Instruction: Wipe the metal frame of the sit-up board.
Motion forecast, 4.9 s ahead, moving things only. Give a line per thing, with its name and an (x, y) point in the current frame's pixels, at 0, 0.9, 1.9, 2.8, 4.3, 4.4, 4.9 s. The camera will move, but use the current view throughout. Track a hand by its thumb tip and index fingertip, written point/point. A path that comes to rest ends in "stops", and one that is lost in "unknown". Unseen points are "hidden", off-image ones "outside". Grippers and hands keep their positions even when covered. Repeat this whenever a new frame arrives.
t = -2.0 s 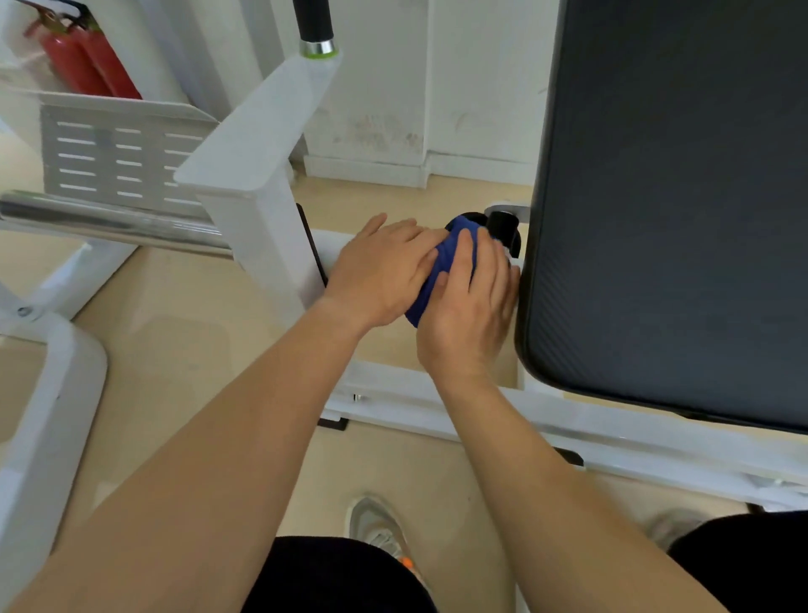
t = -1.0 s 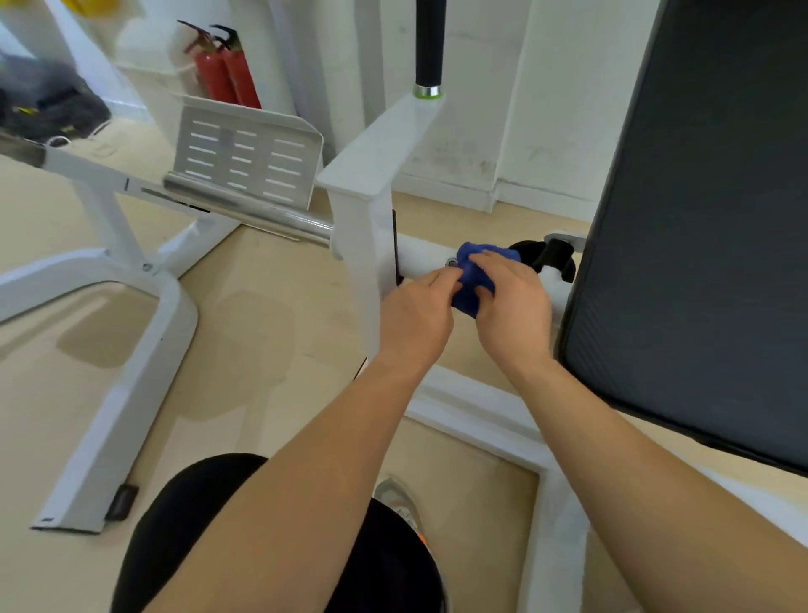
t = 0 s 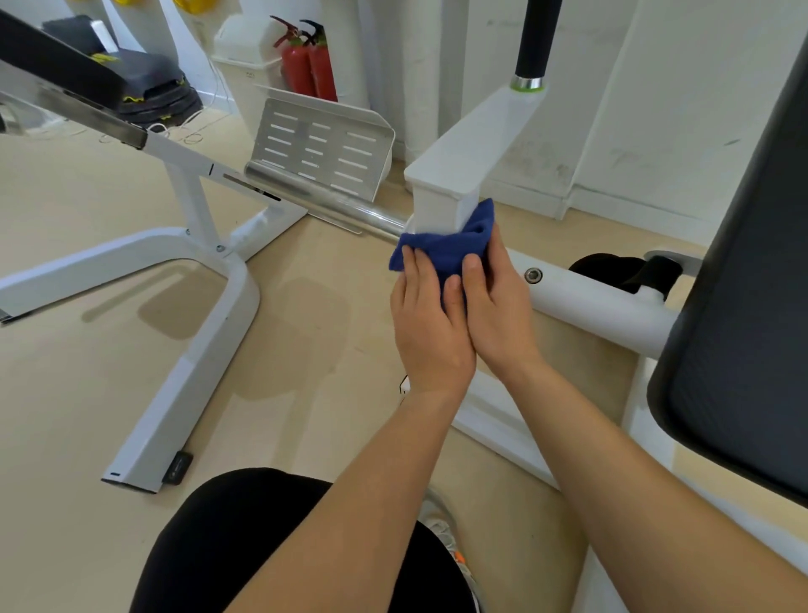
blue cleaning cloth: (444, 249) (444, 257) (434, 285) (431, 332) (432, 375) (431, 376) (468, 431)
left hand: (451, 273)/(419, 247) (412, 244)/(426, 237) (426, 270)/(435, 269) (427, 327)/(432, 326) (419, 369)/(426, 374) (419, 369)/(425, 375) (459, 406)/(450, 410)
right hand: (470, 259)/(479, 217) (458, 264)/(465, 237) (447, 287)/(462, 259) (442, 338)/(446, 326) (445, 380)/(461, 357) (445, 377)/(458, 357) (484, 415)/(497, 421)

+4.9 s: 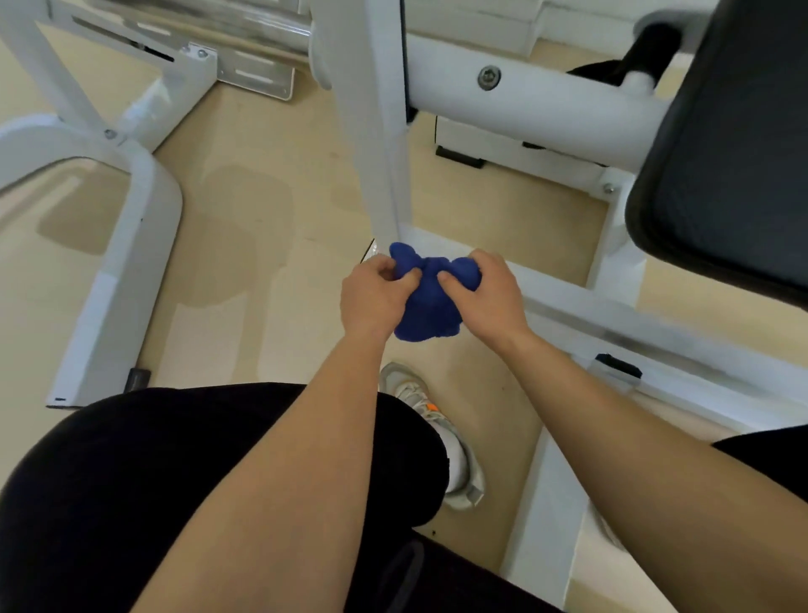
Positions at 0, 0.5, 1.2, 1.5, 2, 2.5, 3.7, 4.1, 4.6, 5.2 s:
blue cleaning cloth: (429, 296) (478, 294) (479, 264) (466, 258) (550, 294) (562, 301) (689, 349) (773, 384) outside outside
left hand: (416, 271)/(408, 278) (467, 268)/(447, 273) (477, 265)/(473, 240) (458, 249)/(455, 231) (547, 313)/(559, 282) (566, 309)/(577, 276) (649, 364)/(685, 322) (739, 390)/(785, 359) outside outside
right hand: (445, 276)/(460, 281) (498, 268)/(507, 271) (501, 282)/(506, 256) (472, 269)/(484, 243) (570, 331)/(585, 294) (587, 336)/(602, 294) (704, 378)/(730, 338) (803, 414)/outside outside outside

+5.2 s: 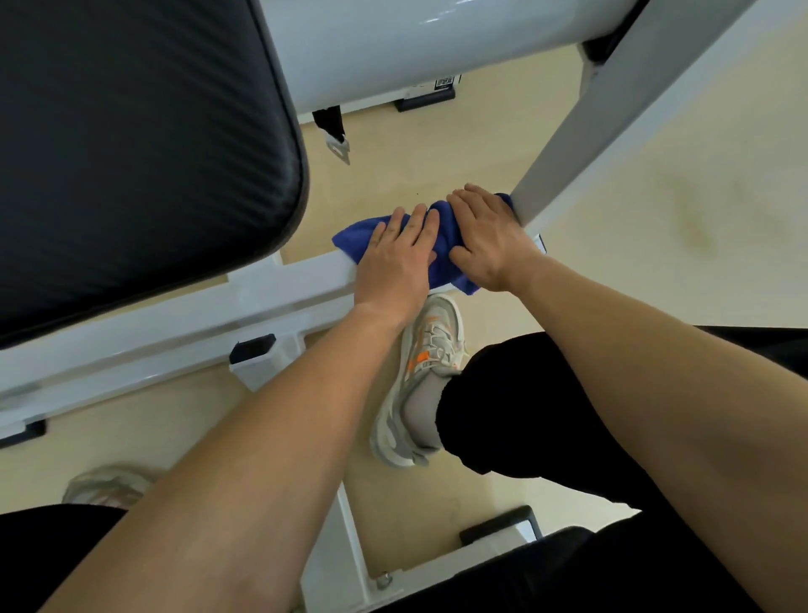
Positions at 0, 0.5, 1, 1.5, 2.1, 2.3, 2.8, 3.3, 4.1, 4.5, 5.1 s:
blue cleaning cloth: (438, 243) (360, 273) (134, 371) outside outside outside (60, 369) (68, 361) (230, 308) (150, 342) (230, 318)
left hand: (428, 248)/(427, 208) (332, 283)/(346, 255) (75, 392)/(94, 369) outside outside outside (32, 399)/(7, 394) (54, 395)/(72, 385) (216, 338)/(207, 337) (141, 370)/(117, 356) (229, 386)/(207, 339)
right hand: (457, 245)/(457, 201) (396, 279)/(373, 222) (180, 363)/(124, 339) outside outside outside (117, 369)/(89, 358) (99, 375)/(73, 353) (245, 331)/(253, 310) (183, 345)/(167, 320) (281, 320)/(261, 299)

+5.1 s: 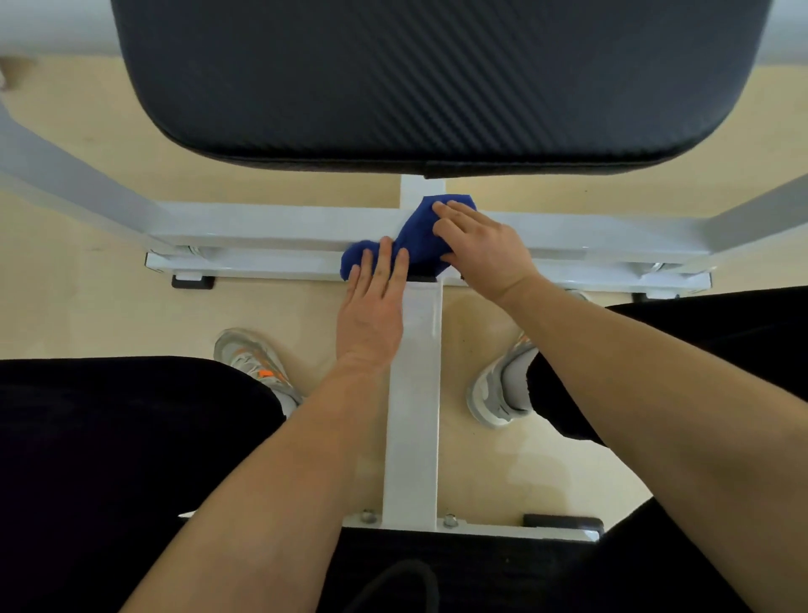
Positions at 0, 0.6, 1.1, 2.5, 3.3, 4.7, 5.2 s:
blue cleaning cloth: (415, 240) (397, 231) (441, 260) (486, 238) (505, 237) (593, 238) (660, 243)
left hand: (389, 299)/(394, 251) (382, 258)/(382, 216) (403, 237)/(395, 222) (467, 240)/(486, 204) (476, 228)/(499, 197) (605, 222)/(619, 199) (680, 227)/(691, 203)
right hand: (454, 257)/(446, 233) (427, 259)/(434, 237) (481, 285)/(482, 278) (470, 255)/(464, 254) (503, 251)/(538, 250) (606, 246)/(583, 253) (684, 248)/(655, 257)

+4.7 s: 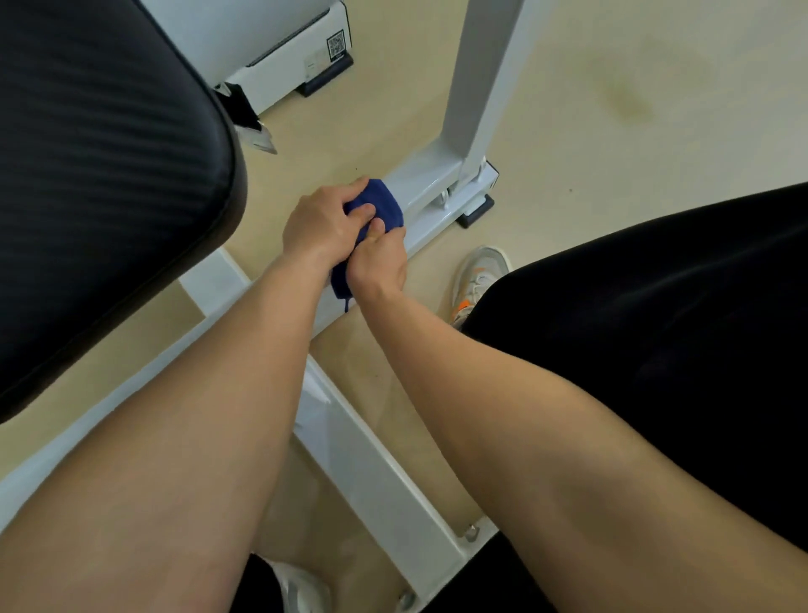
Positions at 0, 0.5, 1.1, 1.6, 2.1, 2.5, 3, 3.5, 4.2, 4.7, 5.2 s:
blue cleaning cloth: (371, 220) (424, 182) (413, 186) (400, 203) (433, 273) (548, 271) hidden outside outside outside outside
left hand: (366, 203)/(362, 174) (423, 161)/(417, 134) (408, 169)/(405, 141) (396, 189)/(401, 164) (412, 251)/(408, 192) (506, 245)/(482, 246) unknown
right hand: (384, 221)/(378, 235) (441, 174)/(432, 193) (428, 190)/(423, 201) (417, 199)/(414, 216) (447, 236)/(464, 243) (560, 192)/(572, 182) unknown

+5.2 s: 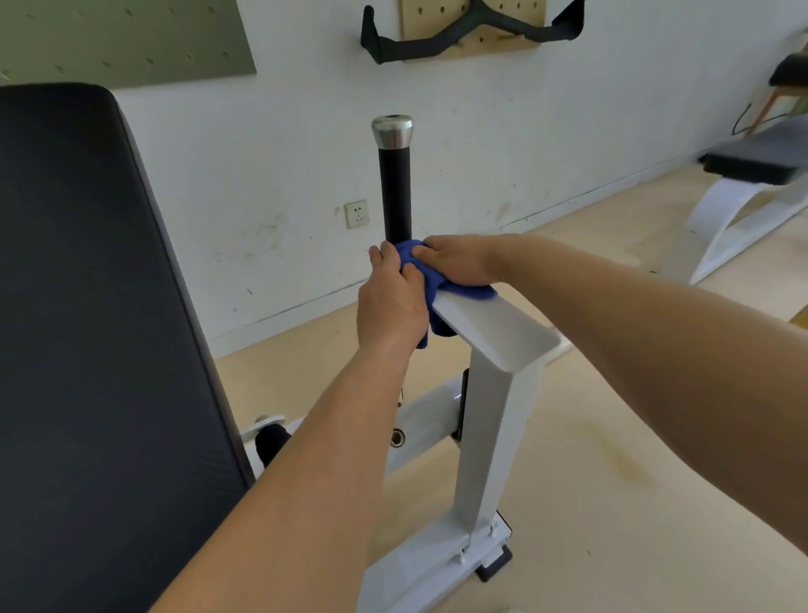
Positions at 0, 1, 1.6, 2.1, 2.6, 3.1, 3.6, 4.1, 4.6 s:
blue cleaning cloth: (434, 281) (536, 386) (523, 413) (513, 390) (521, 386) (533, 384) (511, 429) (501, 430) (500, 440)
left hand: (400, 263)/(394, 249) (528, 402)/(498, 361) (497, 401)/(497, 393) (494, 391)/(475, 349) (502, 380)/(471, 337) (515, 372)/(491, 345) (504, 422)/(485, 409) (500, 428)/(469, 391) (503, 450)/(484, 433)
right hand: (416, 248)/(422, 267) (562, 371)/(556, 319) (561, 412)/(541, 384) (548, 403)/(521, 375) (545, 369)/(521, 372) (547, 368)/(523, 363) (531, 425)/(511, 425) (524, 430)/(512, 447) (528, 427)/(512, 431)

